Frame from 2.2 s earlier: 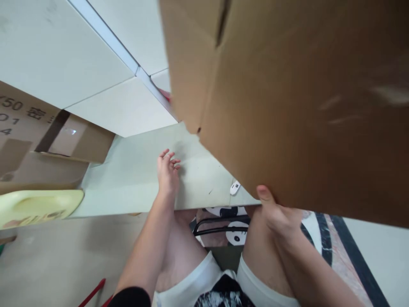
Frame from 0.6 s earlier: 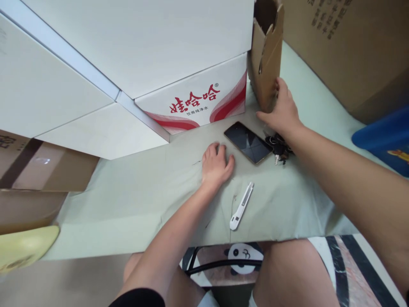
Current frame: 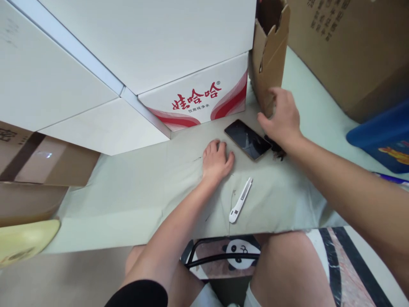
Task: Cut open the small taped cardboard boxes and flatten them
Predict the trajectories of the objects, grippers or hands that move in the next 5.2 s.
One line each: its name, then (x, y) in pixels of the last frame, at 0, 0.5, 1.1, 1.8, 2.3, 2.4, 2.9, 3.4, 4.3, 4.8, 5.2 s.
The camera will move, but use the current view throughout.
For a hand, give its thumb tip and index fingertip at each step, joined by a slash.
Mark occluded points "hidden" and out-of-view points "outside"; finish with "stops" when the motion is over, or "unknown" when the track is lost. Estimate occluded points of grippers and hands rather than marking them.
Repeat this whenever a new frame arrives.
small taped cardboard box: (58, 162) (58, 162) (58, 162) (57, 168) (60, 165) (58, 166) (49, 184) (94, 194) (180, 172) (180, 174) (183, 175)
left hand: (229, 153)/(225, 146) (231, 155)/(226, 147) (235, 155)/(229, 148) (50, 192)/(27, 185) (38, 178)/(25, 189) (36, 180)/(24, 192) (19, 209)/(4, 223) (42, 239)/(15, 264) (130, 191)/(139, 176) (138, 209)/(136, 172) (124, 203)/(130, 176)
right hand: (258, 117)/(263, 94) (231, 144)/(235, 125) (234, 145)/(243, 123) (187, 209)/(188, 198) (186, 210)/(188, 198) (186, 211)/(189, 199) (188, 210)/(190, 199) (186, 207)/(187, 198) (206, 191)/(203, 167) (203, 193)/(192, 172) (200, 189)/(195, 177)

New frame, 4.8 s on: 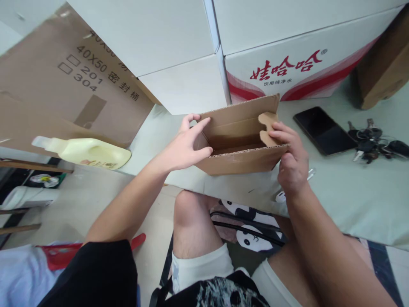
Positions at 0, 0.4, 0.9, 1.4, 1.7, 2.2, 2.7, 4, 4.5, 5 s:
small taped cardboard box: (240, 138) (240, 140) (243, 135) (244, 133) (243, 133) (243, 132) (244, 133) (239, 147) (243, 136) (252, 135)
left hand: (209, 151)/(211, 121) (210, 139)/(210, 123) (216, 136)/(203, 115) (211, 137)/(214, 131) (207, 137)/(215, 134) (209, 138)/(213, 137) (202, 136)/(214, 136) unknown
right hand: (281, 152)/(266, 135) (274, 150)/(262, 142) (275, 147)/(271, 140) (275, 149)/(305, 114) (277, 149)/(278, 127) (276, 150)/(281, 130) (265, 153)/(278, 132) (285, 177)/(275, 127) (270, 171)/(276, 122) (289, 130)/(283, 128)

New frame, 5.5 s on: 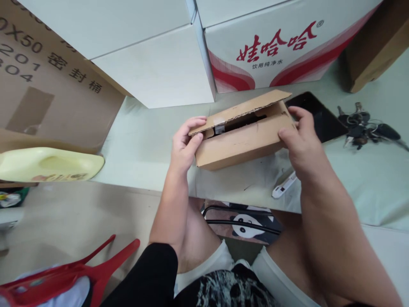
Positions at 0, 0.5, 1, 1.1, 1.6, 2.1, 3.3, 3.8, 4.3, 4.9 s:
left hand: (204, 137)/(206, 124) (206, 140)/(209, 131) (195, 133)/(207, 127) (194, 132)/(207, 128) (201, 134)/(209, 135) (204, 146)/(204, 126) (208, 138)/(210, 137) (211, 145)/(220, 138) (222, 161)/(231, 145) (228, 168)/(232, 145)
right hand: (275, 131)/(285, 110) (280, 134)/(276, 116) (246, 149)/(235, 148) (238, 154)/(227, 147) (229, 161)/(218, 141) (230, 158)/(223, 150) (225, 169)/(229, 163) (228, 159)/(225, 149) (306, 142)/(302, 142) (285, 164)/(293, 171)

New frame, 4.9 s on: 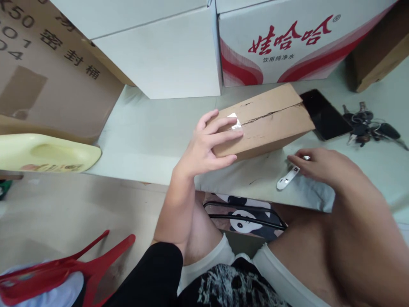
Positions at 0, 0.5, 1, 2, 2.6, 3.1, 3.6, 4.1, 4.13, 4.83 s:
small taped cardboard box: (261, 124) (269, 130) (297, 145) (291, 145) stops
white utility knife: (293, 173) hidden hidden hidden (327, 137) (320, 142) (321, 142) (325, 142) (325, 142) (316, 145)
left hand: (239, 159)/(244, 136) (241, 168)/(250, 144) (264, 180)/(280, 160) (268, 182)/(273, 163) (265, 180)/(274, 161) stops

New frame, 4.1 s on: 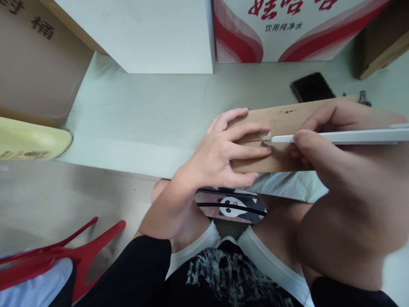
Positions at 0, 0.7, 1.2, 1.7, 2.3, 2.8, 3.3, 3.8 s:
small taped cardboard box: (286, 136) (286, 137) (286, 137) (287, 136) (286, 137) (295, 134) (304, 127) (213, 120)
white utility knife: (341, 136) (337, 137) (338, 138) (338, 139) (346, 138) (408, 113) outside (311, 123)
left hand: (253, 175)/(267, 154) (253, 173)/(265, 155) (253, 173)/(265, 155) (253, 173)/(266, 155) (252, 174)/(267, 155) (255, 178)/(271, 139) (232, 106)/(227, 110) (118, 75)/(151, 82)
right hand: (298, 139)/(299, 142) (301, 138)/(305, 144) (295, 137)/(301, 145) (296, 140)/(300, 146) (308, 138)/(312, 145) unknown

